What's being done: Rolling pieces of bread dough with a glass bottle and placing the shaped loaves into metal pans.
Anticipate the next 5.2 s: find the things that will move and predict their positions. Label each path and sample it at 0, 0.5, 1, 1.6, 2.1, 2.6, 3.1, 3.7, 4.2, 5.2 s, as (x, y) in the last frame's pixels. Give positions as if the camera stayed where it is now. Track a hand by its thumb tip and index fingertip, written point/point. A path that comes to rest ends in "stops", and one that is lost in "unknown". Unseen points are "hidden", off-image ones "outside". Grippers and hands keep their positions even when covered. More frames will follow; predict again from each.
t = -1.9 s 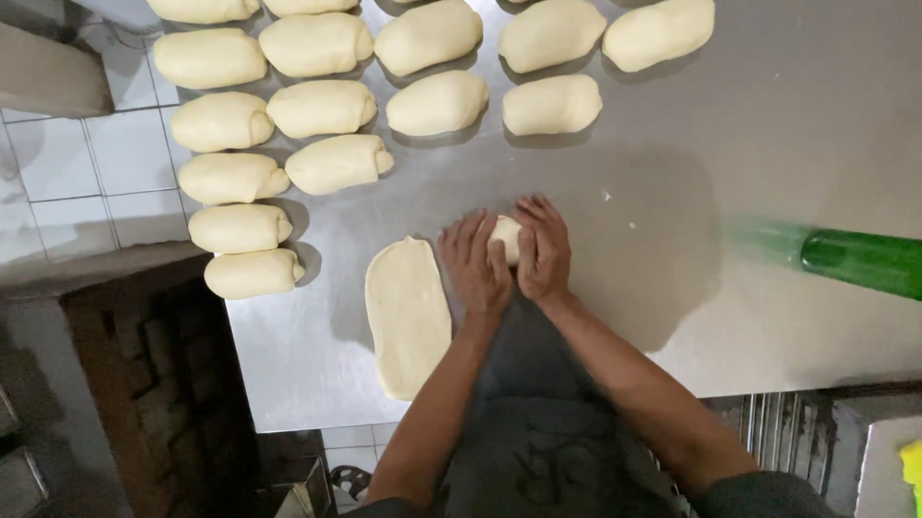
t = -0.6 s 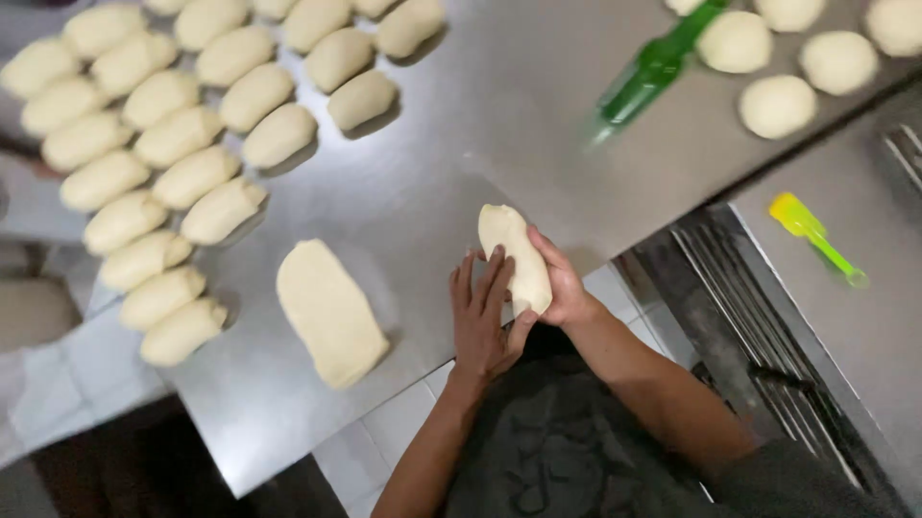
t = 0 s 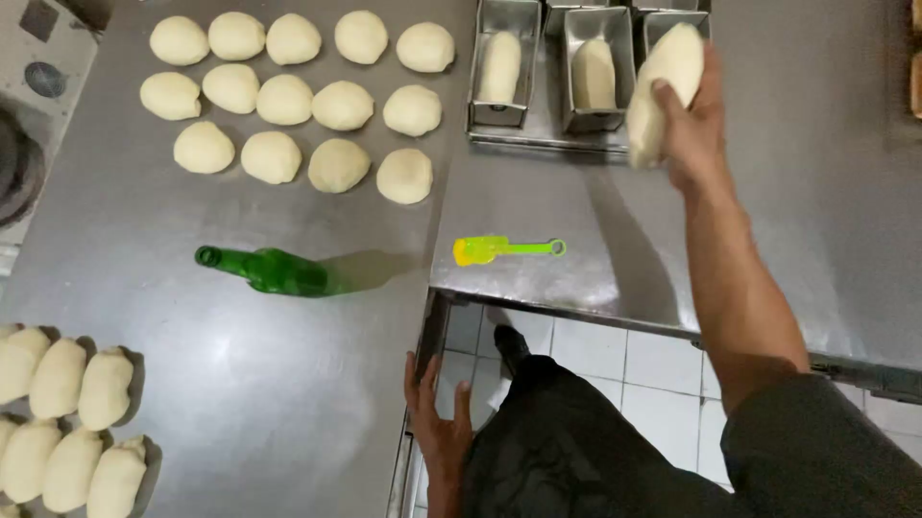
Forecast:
green glass bottle: (271, 270) (271, 270) (271, 270) (271, 270) (291, 288) (292, 282) outside outside outside (272, 440)
piece of bread dough: (664, 92) (664, 61) hidden hidden hidden hidden hidden hidden hidden hidden
left hand: (464, 383)/(436, 358) (438, 383)/(416, 368) outside outside outside outside outside outside outside outside
right hand: (654, 90)/(692, 47) (658, 103)/(682, 71) (397, 441)/(382, 434) outside (246, 355)/(198, 326) (267, 361)/(232, 334) outside outside outside outside/(234, 484)

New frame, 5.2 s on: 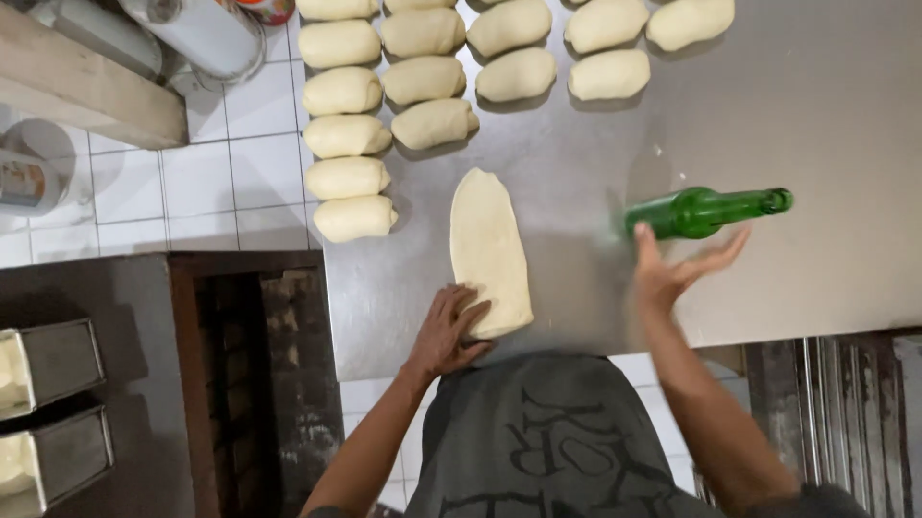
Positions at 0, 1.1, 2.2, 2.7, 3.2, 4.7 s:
piece of bread dough: (490, 255) (486, 247) (480, 201) (488, 196) (484, 189) (485, 184)
left hand: (489, 348)/(486, 304) (496, 310)/(476, 274) (451, 192)/(454, 180) (484, 191)/(464, 168) (480, 183)/(462, 167) (479, 178)/(461, 163)
right hand: (628, 238)/(723, 235) (511, 283)/(505, 271) (505, 169)/(497, 166) outside outside outside

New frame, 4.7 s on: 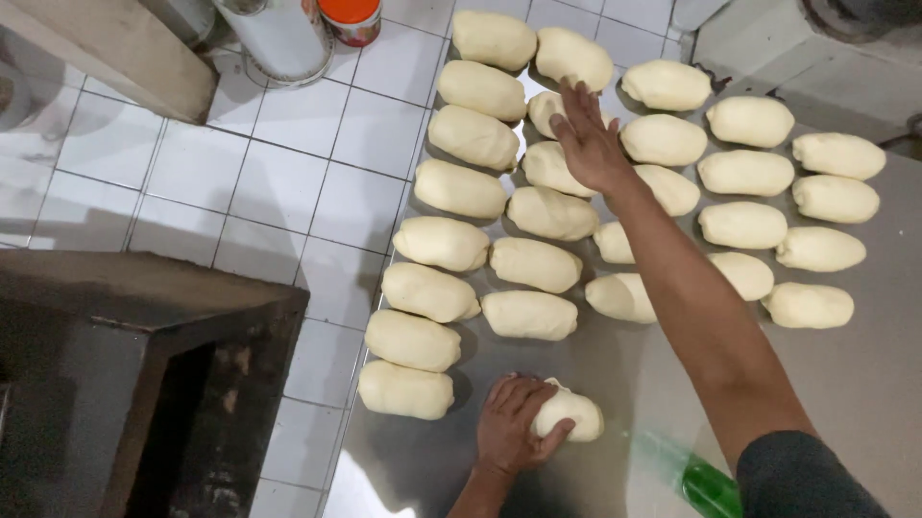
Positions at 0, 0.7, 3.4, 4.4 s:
green glass bottle: (712, 491) (712, 491) hidden outside
piece of bread dough: (566, 413) (553, 404) outside hidden
left hand: (570, 421)/(553, 390) (567, 401)/(565, 377) unknown
right hand: (560, 128)/(565, 92) (570, 388)/(566, 369) outside outside

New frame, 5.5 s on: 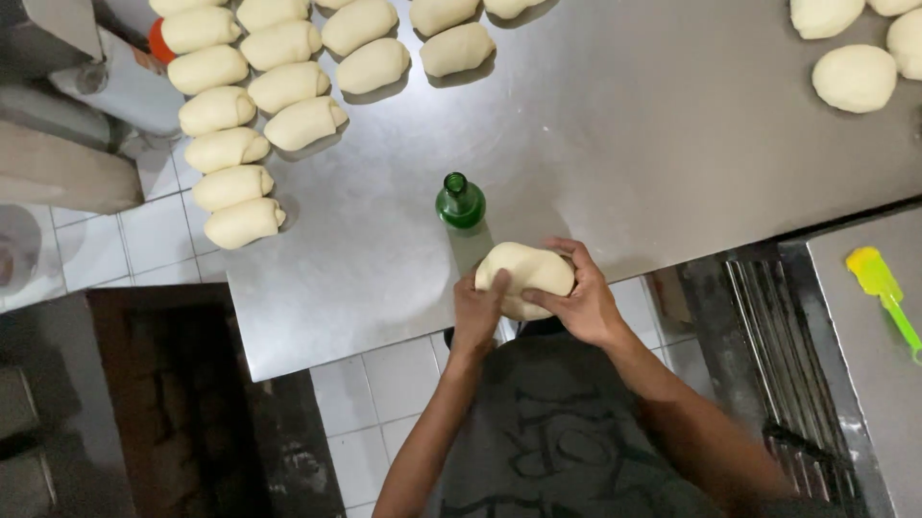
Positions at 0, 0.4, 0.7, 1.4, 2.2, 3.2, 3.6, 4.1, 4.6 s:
green glass bottle: (460, 199) (460, 199) (460, 199) (460, 199) (277, 299) (352, 256) (382, 240) (376, 182) (363, 144)
piece of bread dough: (523, 278) (540, 278) (552, 261) (566, 272) (515, 185) (407, 255) stops
left hand: (501, 265)/(503, 260) (552, 255)/(532, 240) (515, 251)/(511, 245) (532, 251)/(514, 263) (326, 287)/(287, 285) (347, 294)/(317, 244) (379, 271)/(359, 226) (363, 171)/(356, 174) (354, 148)/(337, 121)
right hand: (526, 298)/(541, 255) (549, 278)/(538, 263) (567, 253)/(563, 237) (583, 260)/(569, 254) (449, 244)/(478, 192) (374, 301)/(379, 275) (386, 250)/(381, 230) (376, 168)/(386, 172) (364, 139)/(362, 130)

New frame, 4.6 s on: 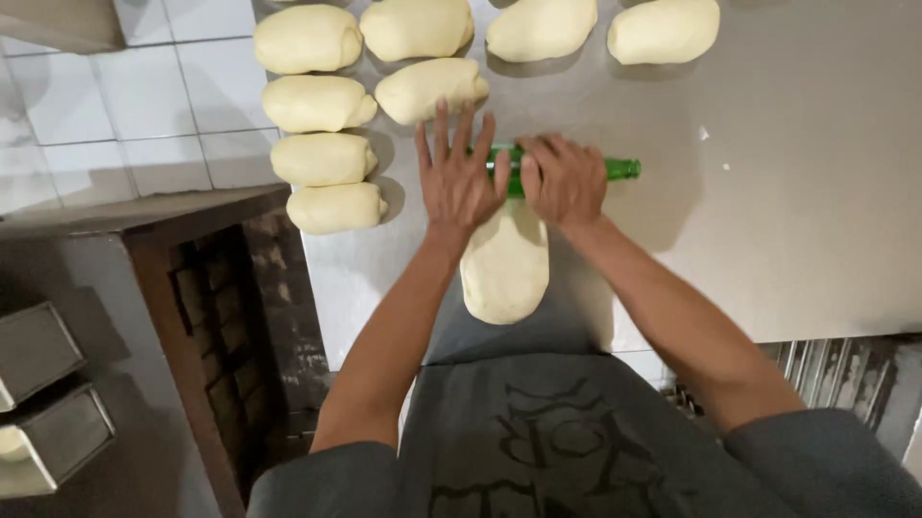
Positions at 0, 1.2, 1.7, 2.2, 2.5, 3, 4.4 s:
green glass bottle: (530, 171) (537, 381) (520, 195) (520, 176) (549, 305) (556, 351) (507, 202)
left hand: (504, 158)/(490, 116) (513, 392)/(500, 361) (479, 169)/(449, 112) (489, 116)/(444, 57) (528, 279)/(503, 231) (520, 369)/(528, 342) (450, 180)/(429, 135)
right hand: (526, 157)/(521, 137) (536, 401)/(527, 347) (503, 212)/(505, 175) (507, 149)/(516, 148) (541, 314)/(549, 277) (549, 370)/(559, 316) (500, 222)/(499, 194)

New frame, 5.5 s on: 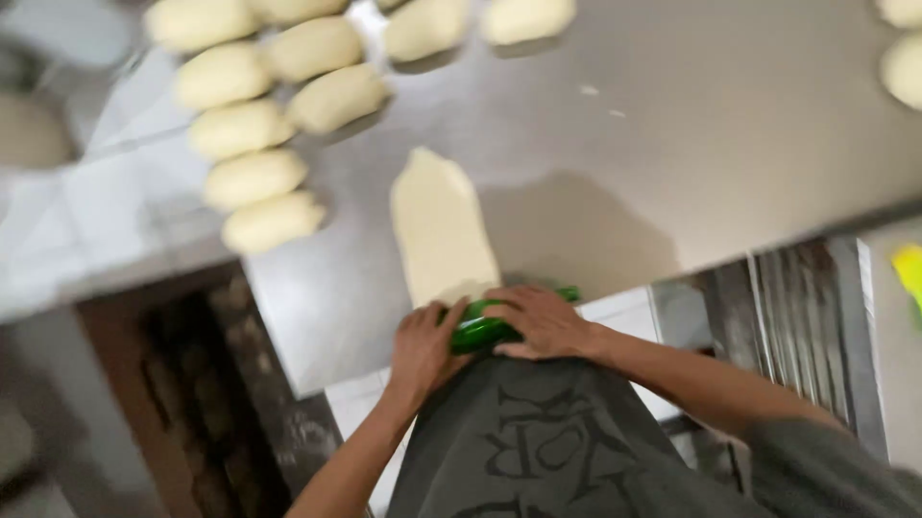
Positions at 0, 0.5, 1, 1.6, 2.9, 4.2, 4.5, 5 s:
green glass bottle: (493, 321) (507, 304) (557, 293) (591, 303) (493, 373) (559, 137) (545, 96) (580, 211)
piece of bread dough: (903, 69) (903, 69) (902, 76) (643, 255) (558, 264) (551, 181) stops
left hand: (470, 360)/(464, 304) (534, 341)/(495, 296) (601, 323)/(551, 297) (631, 367)/(588, 295) (530, 422)/(506, 378) (544, 184)/(529, 148) (513, 91)/(494, 97) (558, 169)/(516, 135)
right hand: (501, 351)/(490, 308) (910, 89)/outside (906, 60)/outside (675, 257)/(648, 230) (555, 264)/(557, 231) (562, 167)/(550, 146) (528, 75)/(524, 76) (568, 200)/(568, 188)

